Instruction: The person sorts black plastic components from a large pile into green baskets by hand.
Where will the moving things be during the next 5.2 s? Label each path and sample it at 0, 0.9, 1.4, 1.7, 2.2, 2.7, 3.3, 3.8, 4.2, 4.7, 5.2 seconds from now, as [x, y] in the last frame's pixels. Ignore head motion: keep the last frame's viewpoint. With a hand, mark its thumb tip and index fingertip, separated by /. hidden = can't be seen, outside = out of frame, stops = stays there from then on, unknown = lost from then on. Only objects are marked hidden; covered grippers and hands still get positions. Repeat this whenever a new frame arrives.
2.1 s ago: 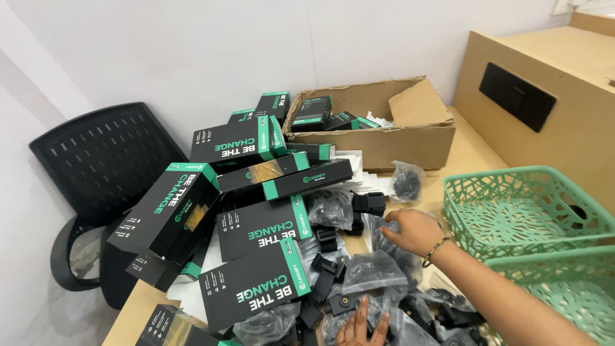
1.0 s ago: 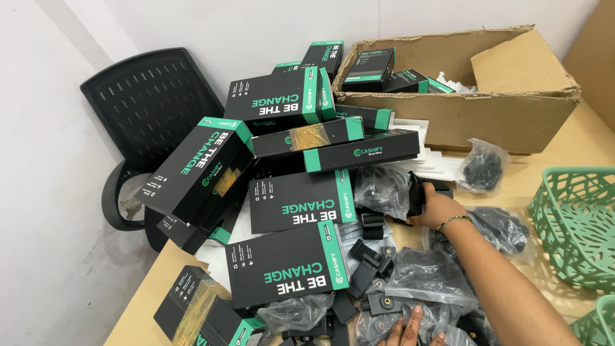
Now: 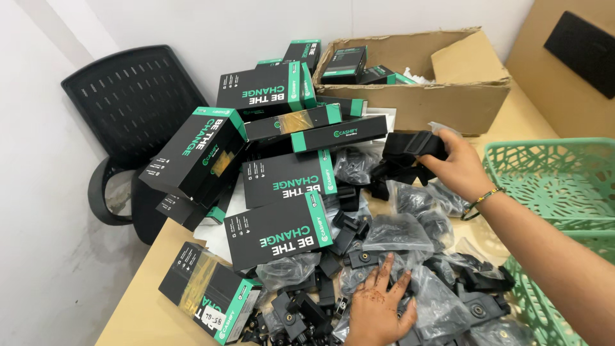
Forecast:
black elastic mount strap: [413, 151] outside outside outside hidden hidden hidden hidden hidden hidden hidden
black elastic mount strap: hidden [412, 175] [412, 175] [412, 175] [412, 175] [412, 175] [399, 177] [402, 179] [498, 237] [528, 324] outside
left hand: [413, 303]/[408, 272] outside outside outside outside [402, 309]/[394, 274] [396, 291]/[401, 274] [406, 305]/[398, 272] [412, 300]/[401, 272] outside/[480, 289] outside
right hand: [423, 157]/[426, 145] outside outside outside outside [415, 222]/[426, 207] [386, 203]/[399, 179] [405, 169]/[415, 153] [557, 198]/[520, 191] outside/[577, 293] outside/[611, 331]

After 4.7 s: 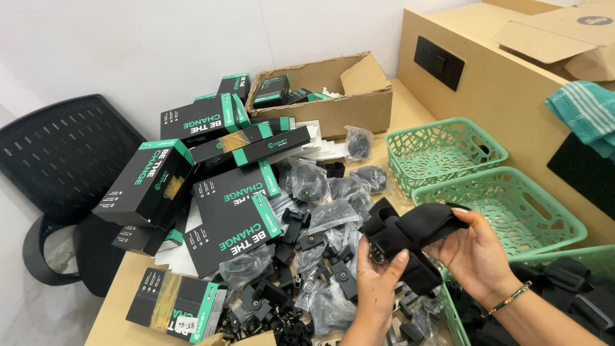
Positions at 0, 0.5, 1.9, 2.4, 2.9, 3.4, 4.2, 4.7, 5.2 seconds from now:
black elastic mount strap: [411, 240] [463, 253] [578, 257] [607, 276] hidden hidden hidden hidden hidden
black elastic mount strap: [333, 170] [333, 170] [333, 170] [333, 170] [333, 170] [333, 170] [325, 169] [352, 163] [421, 225]
left hand: [404, 254]/[381, 229] [465, 287]/[453, 264] outside outside [464, 342]/[469, 326] [343, 255]/[335, 226] [344, 248]/[345, 237] [343, 248]/[338, 225] [367, 244]/[364, 224]
right hand: [458, 208]/[429, 209] [473, 228]/[461, 232] [595, 285]/[599, 241] [588, 295]/[593, 283] [481, 252]/[485, 243] [352, 176]/[357, 170] [326, 176]/[336, 171] [364, 142]/[370, 144] [446, 193]/[456, 193]

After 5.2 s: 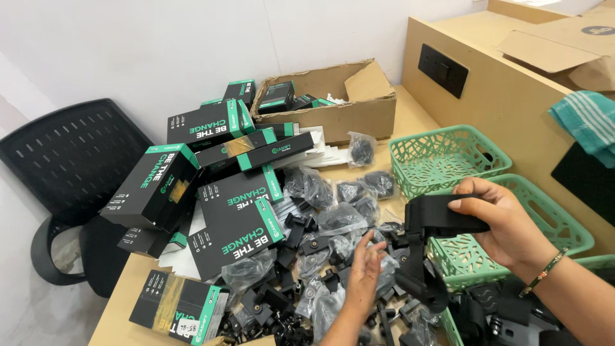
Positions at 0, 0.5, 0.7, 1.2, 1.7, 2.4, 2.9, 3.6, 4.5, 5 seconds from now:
black elastic mount strap: [430, 235] [484, 290] [524, 303] [513, 310] hidden hidden hidden hidden hidden hidden
black elastic mount strap: hidden hidden hidden hidden hidden hidden [303, 179] [372, 248] [514, 308] [504, 306]
left hand: [374, 253]/[370, 232] [453, 296]/[433, 265] [496, 321]/[469, 278] outside/[522, 334] [324, 223]/[318, 218] [313, 211]/[304, 214] [308, 189]/[309, 180] [368, 231]/[379, 191] outside [467, 337]/[474, 339]
right hand: [457, 204]/[467, 204] [517, 255]/[521, 256] [568, 285]/[571, 271] [477, 276]/[471, 237] [416, 261]/[422, 232] [417, 272]/[421, 246] [414, 267]/[418, 244] [407, 280]/[409, 221] [559, 322]/[524, 288] [509, 309]/[518, 262]

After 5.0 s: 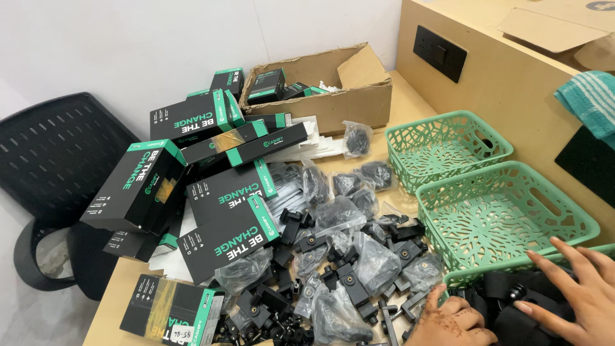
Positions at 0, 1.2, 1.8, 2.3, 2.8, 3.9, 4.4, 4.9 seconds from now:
flat clear bag of black parts: [338, 215] [330, 209] [448, 268] [564, 264] [582, 270] [576, 263] stops
clear bag with black strap: [314, 183] [314, 183] [314, 183] [314, 183] [314, 183] [314, 183] [311, 178] [315, 197]
left hand: [478, 339]/[485, 341] [314, 207]/[315, 207] [412, 252]/[423, 251] [476, 330]/[462, 295] [478, 334]/[464, 310] [371, 215]/[352, 190] [323, 191]/[304, 187] [302, 196]/[303, 201]
right hand: [522, 308]/[530, 259] [445, 279]/[446, 245] [459, 281]/[456, 253] [582, 300]/[548, 252] [577, 301]/[570, 263] [480, 281]/[490, 248] [481, 290]/[491, 255] [480, 286]/[488, 252]

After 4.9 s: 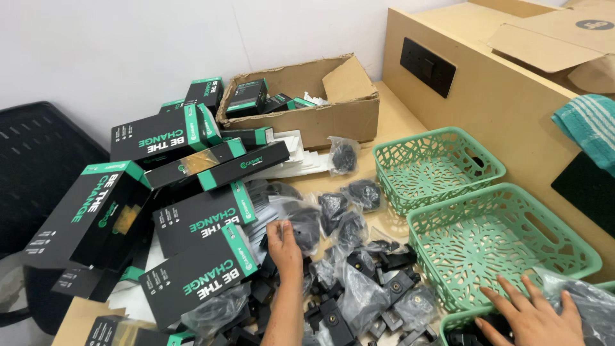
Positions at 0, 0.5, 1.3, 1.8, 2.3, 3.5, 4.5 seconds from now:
clear bag with black strap: [300, 226] [372, 299] outside [521, 341] outside stops
small clear bag of black parts: [363, 194] [363, 194] [363, 194] [363, 194] [363, 194] [351, 186] outside
left hand: [286, 224]/[287, 228] [320, 291]/[328, 294] outside/[495, 323] outside/[519, 341] outside/[439, 327] [341, 289]/[332, 271] outside/[502, 330]
right hand: [482, 328]/[489, 287] [495, 310]/[483, 274] [574, 292]/[565, 261] [559, 321]/[575, 286] [512, 283]/[524, 251] [364, 184]/[365, 184] [529, 250]/[486, 251]

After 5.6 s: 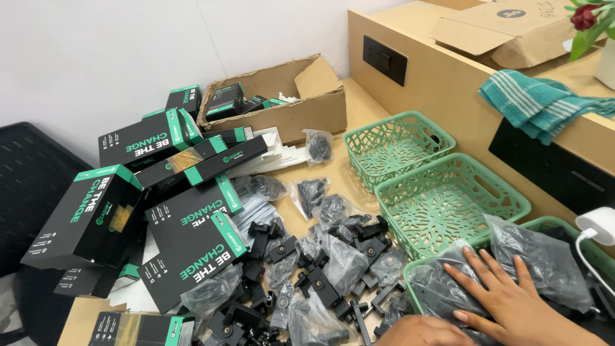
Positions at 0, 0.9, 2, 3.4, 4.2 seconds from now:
crinkled clear bag of black parts: [261, 187] [258, 191] [429, 269] [459, 280] [459, 280]
left hand: outside [269, 218]/[266, 206] [430, 277]/[383, 226] [529, 317]/[536, 296] outside/[524, 337]
right hand: [461, 313]/[449, 266] [408, 271]/[396, 260] [438, 262]/[435, 244] [533, 304]/[530, 277] [505, 262]/[512, 238]

